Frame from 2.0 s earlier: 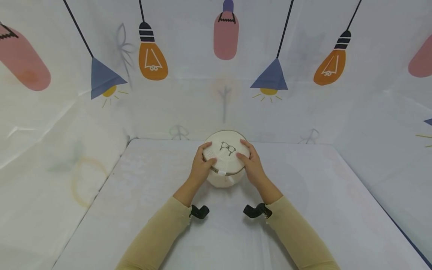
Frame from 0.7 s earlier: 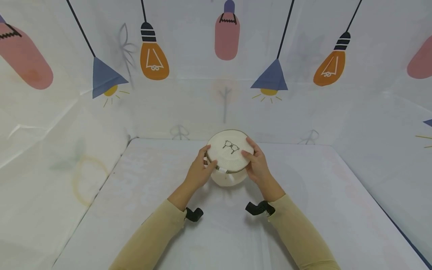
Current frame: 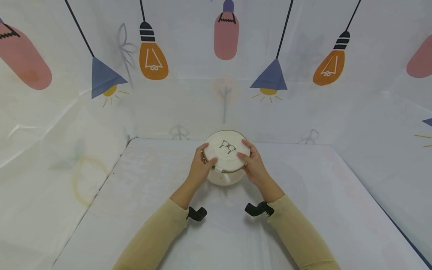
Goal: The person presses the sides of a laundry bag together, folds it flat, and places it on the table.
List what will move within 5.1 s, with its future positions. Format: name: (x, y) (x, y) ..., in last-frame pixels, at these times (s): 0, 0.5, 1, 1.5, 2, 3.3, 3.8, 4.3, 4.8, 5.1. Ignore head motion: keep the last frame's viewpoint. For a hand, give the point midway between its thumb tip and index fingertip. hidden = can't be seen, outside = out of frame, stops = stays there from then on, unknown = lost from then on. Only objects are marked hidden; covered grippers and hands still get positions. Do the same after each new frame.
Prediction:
round cream mesh laundry bag: (226, 156) (225, 157) (225, 159) (225, 161) (227, 162) (226, 160) (225, 162) (225, 164) stops

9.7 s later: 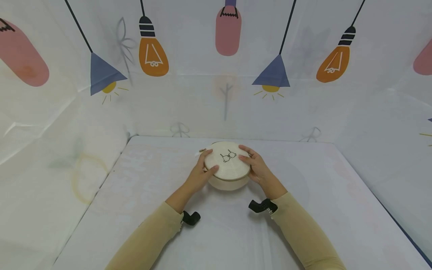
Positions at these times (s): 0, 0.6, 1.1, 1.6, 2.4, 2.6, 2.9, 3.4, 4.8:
right hand: (239, 151) (236, 154) (236, 156) stops

